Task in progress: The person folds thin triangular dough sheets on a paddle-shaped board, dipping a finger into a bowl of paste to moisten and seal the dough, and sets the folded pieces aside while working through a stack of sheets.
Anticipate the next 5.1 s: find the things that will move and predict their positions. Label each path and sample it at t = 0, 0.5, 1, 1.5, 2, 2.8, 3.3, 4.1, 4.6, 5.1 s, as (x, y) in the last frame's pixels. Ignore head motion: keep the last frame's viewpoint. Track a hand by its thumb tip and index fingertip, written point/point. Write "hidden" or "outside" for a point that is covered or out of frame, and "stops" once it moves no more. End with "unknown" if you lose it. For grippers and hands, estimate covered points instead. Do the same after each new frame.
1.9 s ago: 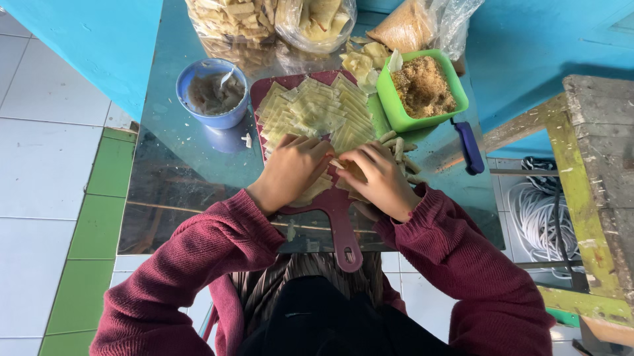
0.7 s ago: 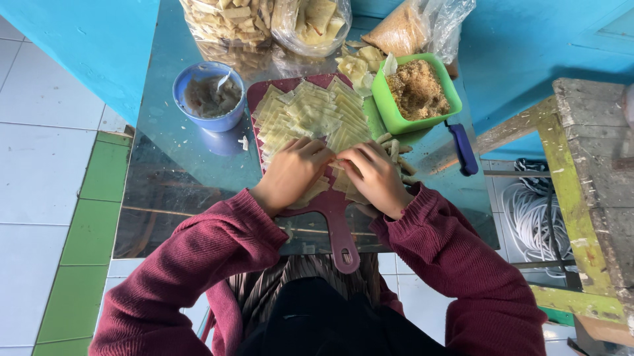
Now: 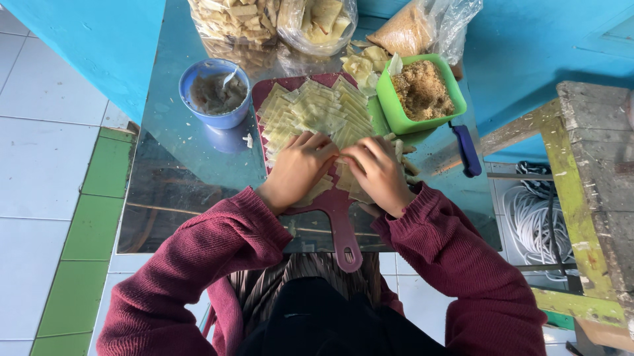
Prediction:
thin dough sheet rolled into a stick: (338, 158) (345, 159) (341, 156) hidden hidden (340, 155) (338, 154) (344, 156) (338, 151) (336, 144)
left hand: (334, 159)/(333, 153) (336, 169)/(340, 152) (337, 170)/(343, 156) (335, 176)/(335, 166) (336, 175)/(339, 163) (330, 175)/(337, 158) (328, 173)/(337, 155) (332, 170)/(338, 156) (329, 161)/(331, 152) (330, 151)/(330, 141)
right hand: (348, 161)/(348, 154) (352, 159)/(353, 156) (328, 131)/(330, 125) (247, 117)/(239, 111) (243, 113)/(238, 106) (376, 159)/(344, 148) (369, 157)/(339, 149) (358, 156)/(351, 146) (344, 159)/(346, 145) (345, 150)/(340, 129)

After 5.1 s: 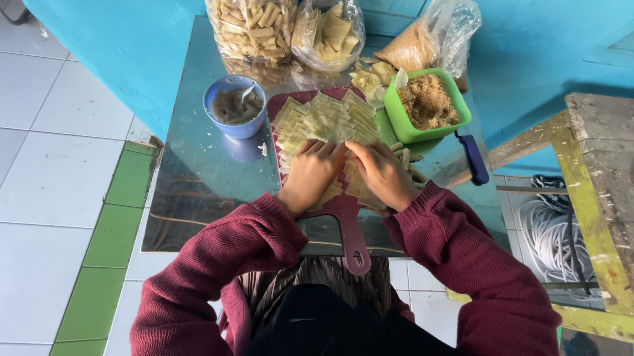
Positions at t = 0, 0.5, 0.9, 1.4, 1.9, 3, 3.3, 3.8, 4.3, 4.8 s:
thin dough sheet rolled into a stick: (346, 154) (348, 154) (348, 154) (349, 151) (353, 144) (384, 157) stops
left hand: (340, 161)/(340, 152) (343, 162)/(341, 156) (344, 161)/(342, 155) (344, 157)/(342, 150) (342, 146)/(343, 138) (320, 150)/(329, 140) (319, 152)/(328, 142) (319, 153)/(328, 144) (318, 149)/(325, 142) (303, 138)/(305, 127)
right hand: (355, 160)/(350, 140) (354, 164)/(348, 134) (355, 162)/(347, 134) (356, 155)/(351, 124) (359, 150)/(359, 115) (468, 142)/(468, 107) (462, 143)/(464, 114) (460, 130)/(464, 126) (461, 130)/(465, 126) (464, 128)/(482, 130)

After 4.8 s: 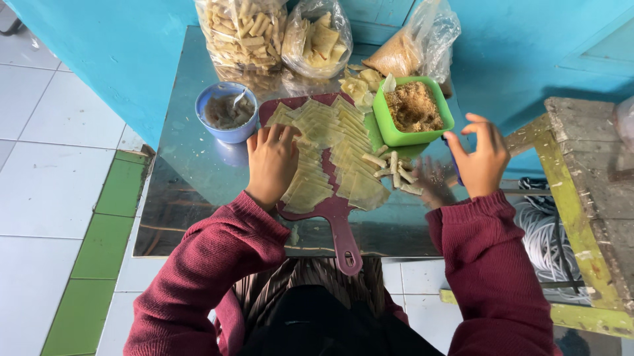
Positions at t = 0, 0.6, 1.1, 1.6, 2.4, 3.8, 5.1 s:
left hand: (294, 144)/(297, 133) (299, 141)/(302, 132) (299, 143)/(300, 133) (311, 143)/(298, 136) (323, 145)/(298, 134) (315, 144)/(308, 134) (317, 140)/(314, 134)
right hand: (451, 131)/(467, 132) (417, 131)/(418, 123) (414, 124)/(416, 125) (357, 119)/(358, 118) (322, 138)/(322, 134) (409, 104)/(419, 109) (340, 135)/(344, 131)

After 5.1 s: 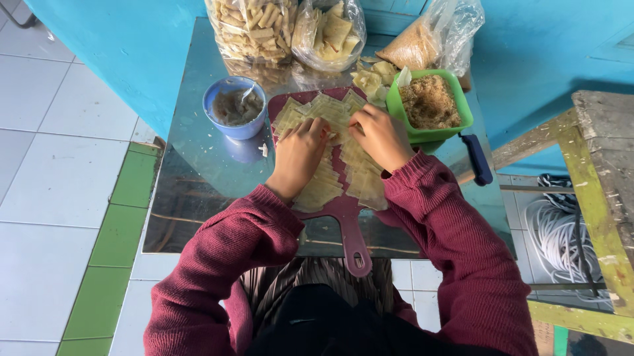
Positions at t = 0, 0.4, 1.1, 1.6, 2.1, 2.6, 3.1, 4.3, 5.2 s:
left hand: (328, 135)/(325, 129) (323, 146)/(330, 137) (321, 152)/(332, 137) (323, 151)/(333, 134) (323, 151)/(332, 137) (322, 152)/(332, 136) (322, 147)/(324, 137) (323, 134)/(321, 122) (324, 130)/(324, 128)
right hand: (351, 130)/(355, 125) (351, 133)/(357, 128) (352, 133)/(358, 129) (343, 129)/(338, 126) (342, 137)/(340, 129) (344, 136)/(340, 128) (345, 137)/(338, 133) (338, 131)/(338, 127) (335, 134)/(336, 129)

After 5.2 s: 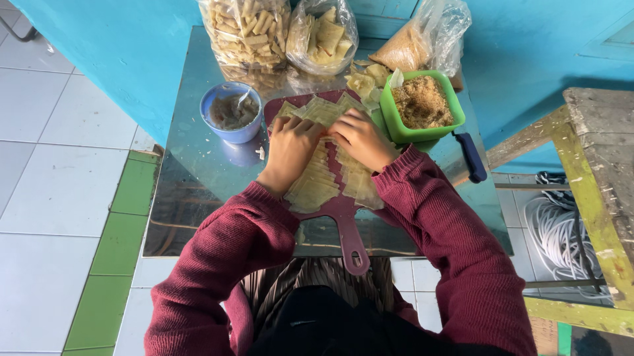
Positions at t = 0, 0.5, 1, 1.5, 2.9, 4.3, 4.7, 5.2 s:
thin dough sheet rolled into a stick: (326, 133) (327, 130) (327, 129) (325, 128) (341, 119) (368, 158) stops
left hand: (321, 133)/(320, 131) (322, 132)/(320, 129) (321, 128)/(317, 126) (322, 133)/(316, 127) (316, 145)/(322, 136) (327, 149)/(334, 138) (358, 168)/(389, 143) (312, 130)/(306, 122)
right hand: (332, 137)/(333, 132) (333, 132)/(336, 128) (333, 131)/(334, 126) (331, 135)/(331, 130) (342, 117)/(343, 116) (406, 110)/(406, 106) (416, 103)/(415, 103) (351, 108)/(355, 107)

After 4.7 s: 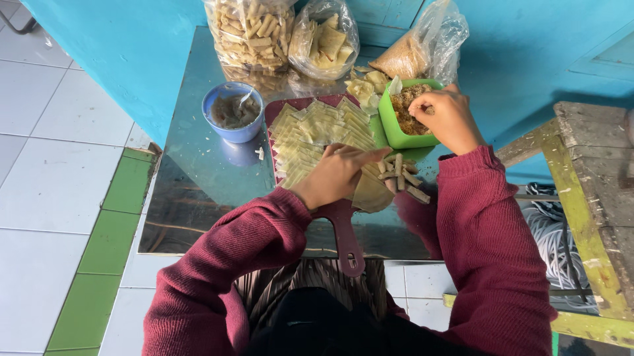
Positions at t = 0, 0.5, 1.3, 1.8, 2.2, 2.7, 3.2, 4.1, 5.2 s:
thin pale dough sheet: (319, 120) (319, 120) (319, 120) (327, 125) (331, 124) (331, 127) (327, 128) stops
left hand: (355, 172)/(386, 148) (311, 133)/(304, 125) (320, 141)/(299, 129) (320, 132)/(311, 126) (319, 132)/(317, 123) (325, 137)/(324, 127) (323, 134)/(317, 125) (318, 130)/(314, 128) (319, 135)/(320, 130)
right hand: (413, 110)/(412, 110) (350, 113)/(353, 112) (329, 131)/(330, 128) (344, 128)/(347, 125) (346, 131)/(351, 126) (337, 129)/(340, 123) (335, 134)/(333, 129) (330, 144)/(332, 135) (331, 138)/(333, 134)

